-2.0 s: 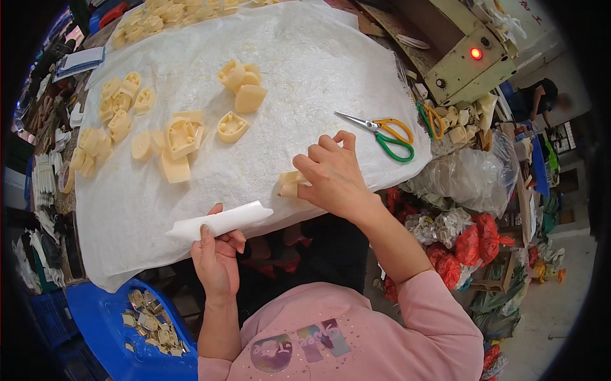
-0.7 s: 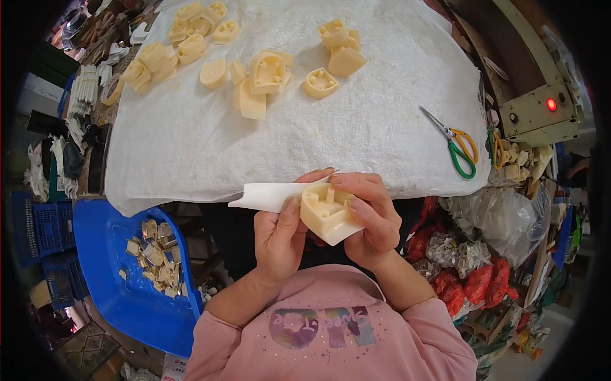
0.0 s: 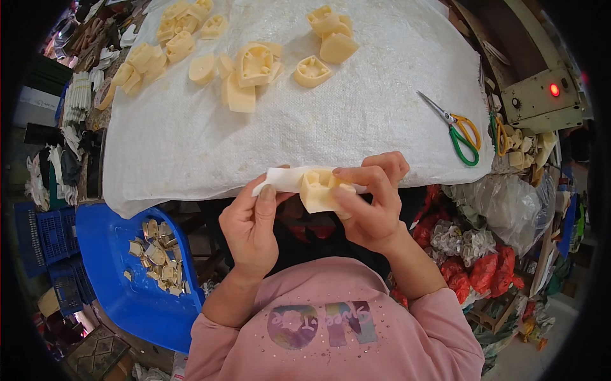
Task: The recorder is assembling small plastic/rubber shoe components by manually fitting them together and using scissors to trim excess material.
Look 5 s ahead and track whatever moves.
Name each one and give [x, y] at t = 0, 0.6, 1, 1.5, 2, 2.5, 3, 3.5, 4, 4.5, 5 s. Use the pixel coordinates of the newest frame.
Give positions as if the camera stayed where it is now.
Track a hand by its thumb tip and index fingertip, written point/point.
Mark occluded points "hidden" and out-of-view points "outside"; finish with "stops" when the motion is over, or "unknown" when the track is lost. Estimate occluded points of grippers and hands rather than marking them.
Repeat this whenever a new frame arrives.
cream plastic heel block: [322, 190] [327, 194] [329, 188] [326, 206] [332, 203] [326, 213] [327, 213] [333, 221] [335, 218] [294, 188] [335, 223]
gold strip with white backing: [286, 178] [314, 188] [317, 182] [314, 200] [322, 197] [318, 197] [321, 198] [322, 207] [321, 215] [320, 166] [348, 205]
left hand: [267, 188]/[282, 169] [302, 202]/[307, 189] [297, 203]/[306, 175] [322, 210]/[336, 200] [319, 218]/[313, 204] [311, 206]/[312, 208] [319, 207]/[314, 204] [327, 211]/[318, 209] [337, 221]/[323, 217] [293, 205]/[287, 208] [320, 235]/[327, 239]
right hand: [335, 203]/[332, 188] [335, 217]/[331, 207] [337, 207]/[329, 194] [334, 228]/[325, 217] [340, 214]/[333, 201] [343, 221]/[330, 204] [342, 219]/[333, 207] [342, 224]/[332, 212] [343, 223]/[332, 210] [345, 235]/[356, 205] [370, 195]/[352, 197]

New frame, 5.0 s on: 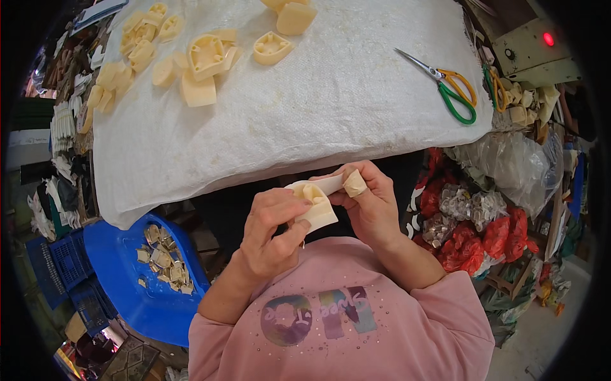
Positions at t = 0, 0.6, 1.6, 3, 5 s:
cream plastic heel block: [314, 205] [324, 209] [300, 189] [316, 187] [328, 209]
gold strip with white backing: [327, 184] [334, 171] [304, 182] [321, 171] [302, 199]
left hand: [302, 220]/[305, 225] [312, 219]/[315, 226] [306, 206]/[308, 202] [314, 195]/[303, 187] [321, 206]/[306, 200]
right hand: [351, 170]/[333, 173] [350, 154]/[333, 160] [326, 192]/[309, 175] [329, 181]/[322, 169] [325, 179]/[329, 182]

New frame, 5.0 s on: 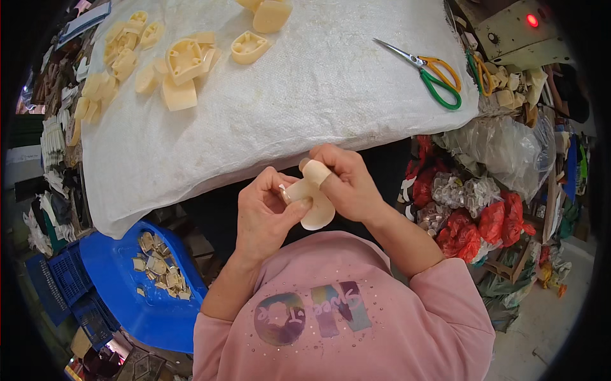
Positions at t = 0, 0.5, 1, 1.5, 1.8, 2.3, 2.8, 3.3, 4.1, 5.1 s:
cream plastic heel block: [313, 203] [308, 182] [290, 192] [295, 206] [302, 210] [295, 196] [292, 196] [288, 193] [289, 194] [306, 194]
gold strip with white backing: [286, 194] [307, 158] [281, 172] [291, 184] [319, 213] [294, 175] [283, 176] [272, 176] [278, 169] [298, 173]
left hand: [306, 201]/[291, 195] [309, 215]/[300, 194] [280, 188]/[286, 152] [273, 184]/[292, 151] [246, 176]/[280, 144] [272, 169]/[274, 146] [265, 171]/[276, 160] [280, 194]/[270, 151] [261, 179]/[273, 155] [303, 206]/[296, 164]
right hand: [308, 172]/[313, 176] [317, 211]/[305, 137] [295, 214]/[293, 154] [302, 207]/[286, 169] [291, 176]/[280, 182] [299, 193]/[281, 159] [302, 195]/[285, 161] [293, 215]/[285, 167] [304, 193]/[284, 163] [314, 167]/[310, 167]

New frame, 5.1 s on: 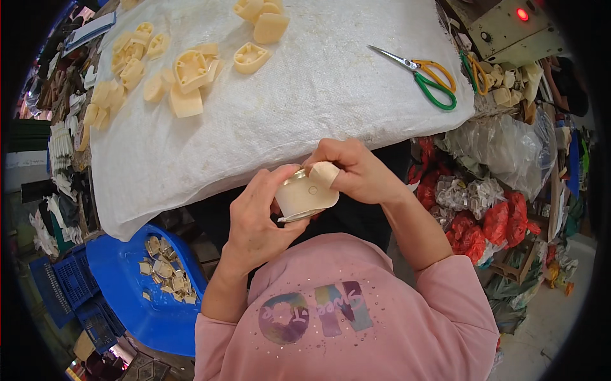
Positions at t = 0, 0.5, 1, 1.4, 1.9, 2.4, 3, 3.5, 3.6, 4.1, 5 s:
cream plastic heel block: [305, 195] [309, 189] [301, 182] [295, 170] [304, 177] [284, 174] [282, 183] [299, 196] [295, 193] [282, 179] [283, 157]
gold strip with white backing: [298, 175] [300, 166] [300, 152] [304, 145] [296, 156] [270, 186] [275, 202] [288, 215] [285, 214] [272, 199] [276, 178]
left hand: [304, 208]/[295, 167] [321, 195]/[294, 172] [310, 185]/[294, 159] [315, 183]/[278, 150] [310, 185]/[290, 153] [305, 195]/[283, 145] [262, 207]/[281, 147] [276, 217]/[304, 158] [277, 220]/[299, 156] [296, 208]/[265, 150] [303, 178]/[267, 137]
right hand: [312, 169]/[309, 170] [319, 161]/[302, 158] [313, 168]/[297, 142] [306, 171]/[298, 140] [321, 158]/[305, 149] [318, 170]/[306, 140] [315, 193]/[314, 172] [320, 196]/[326, 195] [319, 201]/[324, 197] [310, 207]/[310, 170] [305, 176]/[305, 167]

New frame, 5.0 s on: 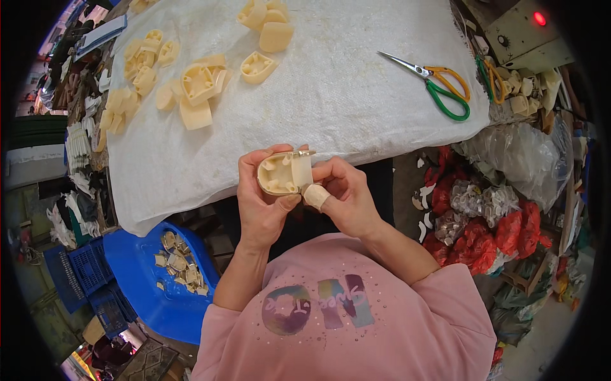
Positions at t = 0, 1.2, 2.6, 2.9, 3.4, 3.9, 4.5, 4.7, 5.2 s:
cream plastic heel block: [284, 173] [235, 127] hidden hidden hidden hidden hidden hidden hidden
gold strip with white backing: [277, 193] [224, 130] hidden hidden hidden hidden hidden hidden hidden
gold strip with white backing: hidden hidden outside outside outside outside [223, 147] [215, 160] [221, 158]
gold strip with white backing: hidden hidden hidden hidden hidden hidden [228, 168] [215, 177] [216, 181]
left hand: [301, 197]/[269, 152] [251, 147]/[234, 132] [264, 158]/[264, 145] [262, 154]/[265, 143] [260, 156]/[264, 144] [264, 165]/[259, 146] [221, 177]/[217, 158] [207, 183]/[200, 167] [196, 187]/[189, 176]
right hand: [305, 191]/[306, 181] [289, 162]/[281, 153] outside outside outside outside [259, 161]/[238, 143] [249, 166]/[228, 154] [255, 156]/[236, 146]

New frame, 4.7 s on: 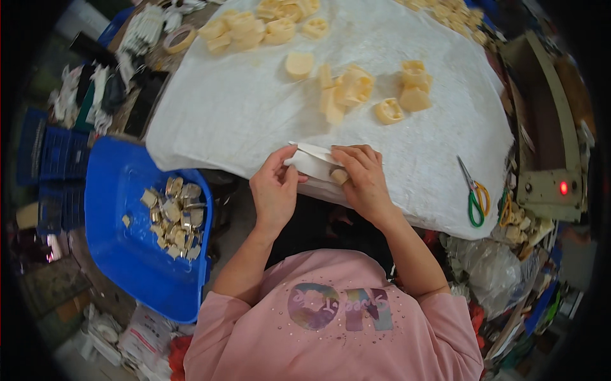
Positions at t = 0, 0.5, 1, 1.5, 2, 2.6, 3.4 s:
gold strip with white backing: [315, 152] [317, 153] [331, 154] [326, 148] [337, 142] [339, 138] [339, 154]
gold strip with white backing: [308, 167] [307, 171] [317, 173] [318, 176] [284, 160] stops
gold strip with white backing: hidden hidden [325, 159] [336, 163] [314, 148] [321, 152] [321, 152]
left hand: [292, 165]/[294, 147] [278, 162]/[280, 148] [277, 162]/[280, 148] [281, 166]/[283, 150] [328, 189]/[337, 171] [316, 185]/[331, 173] [338, 176]/[342, 171]
right hand: [340, 177]/[334, 157] [348, 172]/[342, 154] [368, 177]/[360, 163] [368, 177]/[358, 163] [365, 161]/[360, 152] [367, 157]/[368, 150] [348, 193]/[350, 179]

